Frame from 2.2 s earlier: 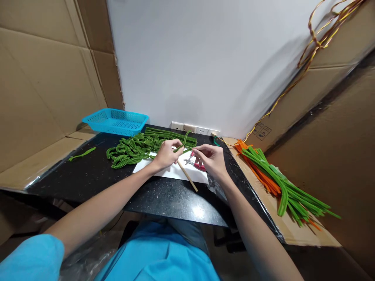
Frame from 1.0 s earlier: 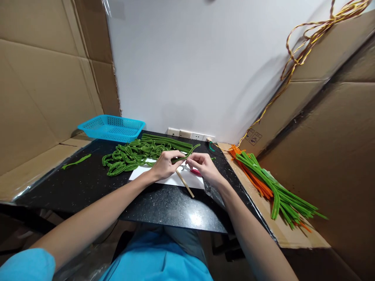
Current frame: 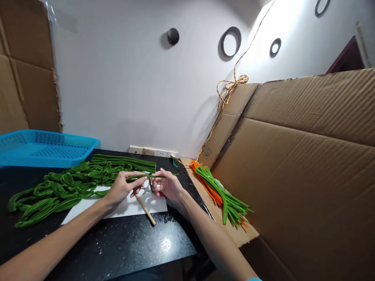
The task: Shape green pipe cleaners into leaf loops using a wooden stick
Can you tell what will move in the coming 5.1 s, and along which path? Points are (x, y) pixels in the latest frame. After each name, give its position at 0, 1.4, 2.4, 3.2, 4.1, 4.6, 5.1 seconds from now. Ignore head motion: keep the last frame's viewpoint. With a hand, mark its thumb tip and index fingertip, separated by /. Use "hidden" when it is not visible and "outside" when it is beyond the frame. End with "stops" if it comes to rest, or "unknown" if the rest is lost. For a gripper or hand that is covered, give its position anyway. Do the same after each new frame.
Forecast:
left hand: (149, 181)/(149, 179) (153, 181)/(150, 187) (151, 178)/(149, 178) (149, 176)/(146, 181) (152, 182)/(150, 184) stops
right hand: (160, 168)/(152, 180) (154, 173)/(157, 186) (151, 178)/(149, 177) (153, 183)/(145, 183) (149, 182)/(147, 183) (148, 181)/(153, 188) (151, 183)/(145, 181)

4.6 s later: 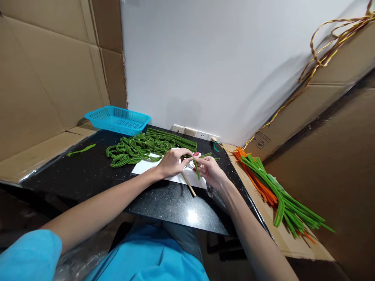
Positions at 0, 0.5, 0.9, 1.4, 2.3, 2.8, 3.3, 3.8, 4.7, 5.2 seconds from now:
left hand: (192, 159)/(195, 159) (194, 156)/(194, 158) (196, 157)/(196, 162) (192, 162)/(198, 163) (194, 158)/(196, 162) (194, 155)/(193, 159) (196, 158)/(194, 160) (192, 159)/(193, 163) (194, 151)/(191, 155) (198, 157)/(194, 161)
right hand: (195, 157)/(198, 165) (196, 160)/(190, 157) (196, 162)/(192, 160) (195, 158)/(197, 166) (195, 156)/(194, 164) (200, 158)/(197, 156) (196, 162)/(192, 157) (191, 157)/(193, 164) (193, 154)/(192, 162) (194, 154)/(192, 159)

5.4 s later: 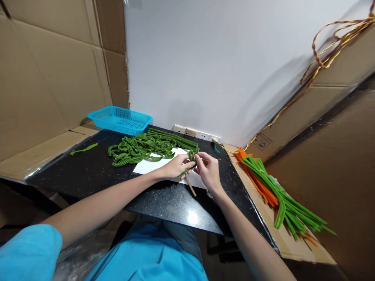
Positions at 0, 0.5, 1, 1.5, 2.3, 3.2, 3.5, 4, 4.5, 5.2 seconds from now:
dark green pipe cleaner: (192, 159) (191, 161) (190, 160) (190, 162) (189, 163) (190, 167) (192, 165) (195, 160) (189, 159) (190, 164)
left hand: (200, 163)/(194, 166) (198, 167)/(193, 172) (194, 155)/(194, 160) (192, 159)/(195, 161) (197, 161)/(190, 169) (196, 170)/(189, 178) (197, 172)/(191, 180) (190, 159)/(190, 158) (191, 151)/(192, 156) (198, 162)/(193, 170)
right hand: (195, 155)/(192, 157) (195, 157)/(191, 162) (197, 154)/(199, 156) (192, 160)/(190, 160) (191, 159)/(191, 162) (192, 159)/(191, 160) (194, 157)/(195, 159) (203, 152)/(203, 155) (195, 155)/(195, 156) (194, 156)/(193, 157)

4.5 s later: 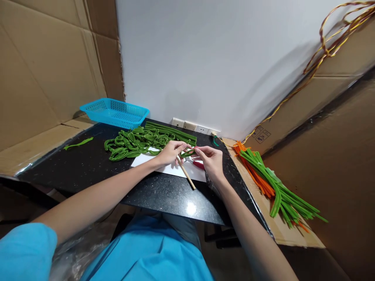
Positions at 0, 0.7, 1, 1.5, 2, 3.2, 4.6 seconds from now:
left hand: (191, 145)/(192, 149) (198, 155)/(192, 163) (195, 148)/(190, 160) (192, 145)/(189, 153) (194, 144)/(191, 151) (198, 153)/(192, 154) (192, 149)/(190, 157)

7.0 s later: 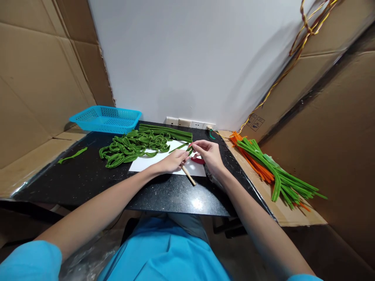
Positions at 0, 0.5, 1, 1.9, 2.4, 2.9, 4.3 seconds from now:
left hand: (194, 152)/(185, 160) (194, 149)/(187, 158) (195, 150)/(188, 160) (194, 152)/(190, 161) (194, 155)/(188, 165) (192, 147)/(192, 161) (193, 149)/(184, 142)

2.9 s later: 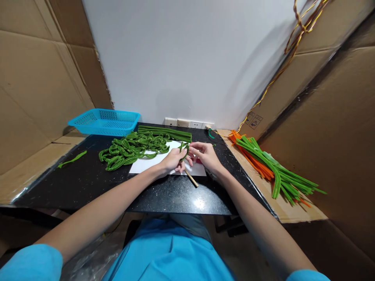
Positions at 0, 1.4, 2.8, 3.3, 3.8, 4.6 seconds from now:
left hand: (191, 148)/(191, 161) (192, 149)/(184, 142) (187, 151)/(188, 153) (186, 153)/(186, 154) stops
right hand: (188, 148)/(187, 150) (190, 148)/(187, 141) (189, 147)/(187, 146) (187, 150)/(184, 148) (185, 151)/(186, 148) (186, 152)/(185, 150)

